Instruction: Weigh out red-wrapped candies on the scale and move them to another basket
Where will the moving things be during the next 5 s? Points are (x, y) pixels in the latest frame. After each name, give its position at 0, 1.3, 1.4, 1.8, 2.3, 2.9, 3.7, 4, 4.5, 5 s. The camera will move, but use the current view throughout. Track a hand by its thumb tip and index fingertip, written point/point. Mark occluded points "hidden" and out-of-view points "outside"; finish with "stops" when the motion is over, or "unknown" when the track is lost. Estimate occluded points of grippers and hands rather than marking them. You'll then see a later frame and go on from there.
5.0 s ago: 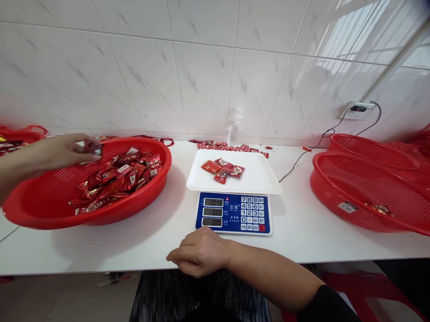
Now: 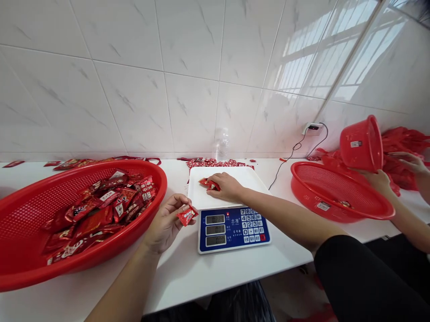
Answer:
bunch of red-wrapped candies: (210, 184) (225, 188) (223, 189) (221, 189) (221, 182) (275, 163) (312, 194) (320, 198) (316, 178) (329, 164)
small red-wrapped candy: (187, 215) (190, 214) (189, 213) (191, 214) (189, 212) (185, 202) (181, 198) stops
left hand: (190, 207)/(186, 202) (193, 207)/(190, 202) (193, 207)/(190, 201) (195, 208)/(191, 202) (193, 207)/(189, 198) (186, 211)/(186, 194) (182, 203)/(182, 194) (183, 202)/(184, 193) (181, 201)/(183, 193) (186, 199)/(186, 195)
right hand: (208, 192)/(207, 184) (233, 194)/(220, 187) (232, 196)/(218, 186) (220, 197)/(214, 185) (222, 184)/(217, 180) (274, 154)/(276, 159) (310, 183)/(314, 189) (317, 188)/(321, 193) (312, 169)/(315, 173) (325, 154)/(328, 156)

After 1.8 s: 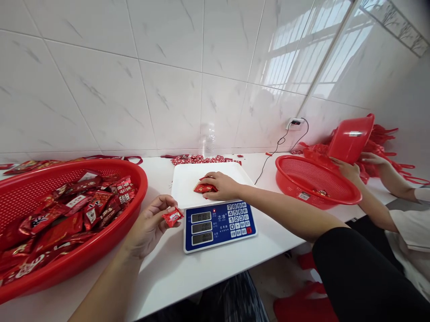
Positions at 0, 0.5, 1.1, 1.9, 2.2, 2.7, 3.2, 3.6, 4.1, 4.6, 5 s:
bunch of red-wrapped candies: (206, 188) (206, 180) (259, 159) (294, 187) (301, 191) (297, 172) (308, 158) (327, 153) hidden hidden hidden
small red-wrapped candy: (173, 216) (170, 215) (166, 205) (161, 200) (162, 199) (161, 199) (160, 199) (159, 198) (158, 197) (167, 199) (197, 197)
left hand: (176, 210)/(172, 204) (175, 209)/(171, 200) (167, 214)/(167, 196) (163, 206)/(163, 196) (164, 205)/(165, 195) (163, 204)/(164, 195) (167, 201)/(166, 197) (164, 202)/(164, 196) (165, 199)/(165, 197) (178, 205)/(172, 201) (205, 202)/(202, 201)
right hand: (205, 196)/(199, 184) (207, 182)/(202, 178) (258, 150)/(260, 156) (291, 177)/(295, 182) (298, 181)/(301, 186) (293, 164)/(296, 167) (304, 149)/(306, 151) (321, 146)/(323, 145) (292, 169)/(295, 172) (268, 173)/(271, 172) (209, 213)/(197, 200)

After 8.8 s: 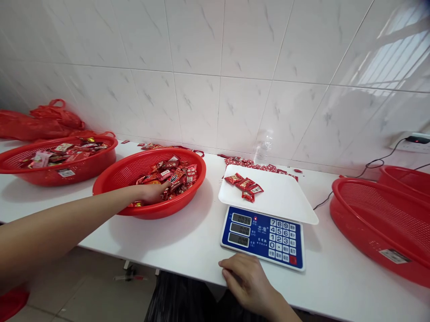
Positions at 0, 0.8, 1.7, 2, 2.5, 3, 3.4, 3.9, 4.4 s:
red and white candy packet: hidden (167, 154) (245, 197) (247, 197) (209, 163) hidden hidden hidden hidden
red candy packets: hidden hidden hidden hidden hidden hidden (171, 162) (218, 174) (248, 192)
left hand: (166, 202)/(172, 188) (177, 163)/(174, 160) (240, 187)/(237, 183) (248, 203)/(245, 200) (212, 172)/(206, 167) unknown
right hand: (226, 274)/(218, 271) (226, 273)/(218, 268) (227, 270)/(221, 264) stops

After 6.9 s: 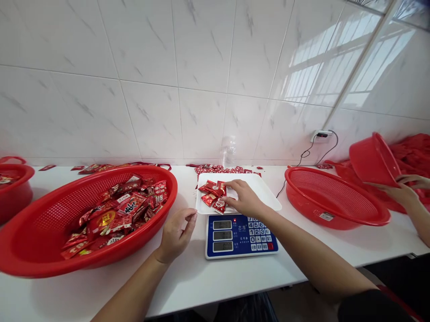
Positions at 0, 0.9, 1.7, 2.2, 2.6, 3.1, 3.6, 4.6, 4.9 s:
handful of red-wrapped candies: (214, 194) (213, 194) (214, 188) (207, 187) (207, 184) (232, 189) (228, 194) (257, 164) (282, 169)
right hand: (223, 197)/(223, 185) (209, 213)/(202, 189) (211, 186)/(213, 182) (201, 190)/(207, 184) (207, 187)/(207, 183) (231, 191)/(227, 185) (228, 202)/(224, 192) (252, 163)/(252, 163) (277, 167)/(278, 165)

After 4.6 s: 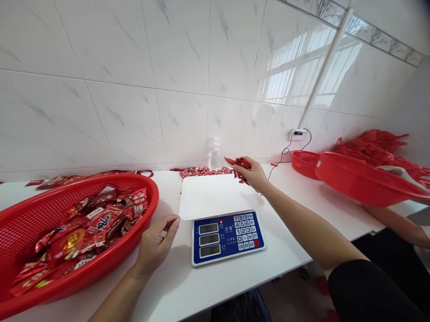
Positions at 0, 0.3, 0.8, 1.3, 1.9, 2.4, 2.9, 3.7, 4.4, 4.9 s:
handful of red-wrapped candies: (239, 166) (263, 169) (305, 173) (296, 180) (278, 197) stops
red and gold candy packet: (71, 241) (71, 241) (71, 241) (71, 241) (71, 241) hidden hidden hidden hidden (99, 205)
left hand: (179, 223)/(180, 221) (180, 223)/(181, 220) (180, 222)/(180, 220) (181, 222)/(182, 221) (179, 228)/(183, 223) (57, 294)/(66, 252) (74, 287)/(81, 240) unknown
right hand: (234, 165)/(235, 165) (258, 167)/(259, 166) (300, 172)/(302, 172) (275, 180)/(279, 183) (226, 254)/(218, 243) (214, 309)/(202, 295) (210, 311)/(199, 297) (208, 305)/(199, 296) (207, 298)/(198, 296) (207, 297)/(199, 295)

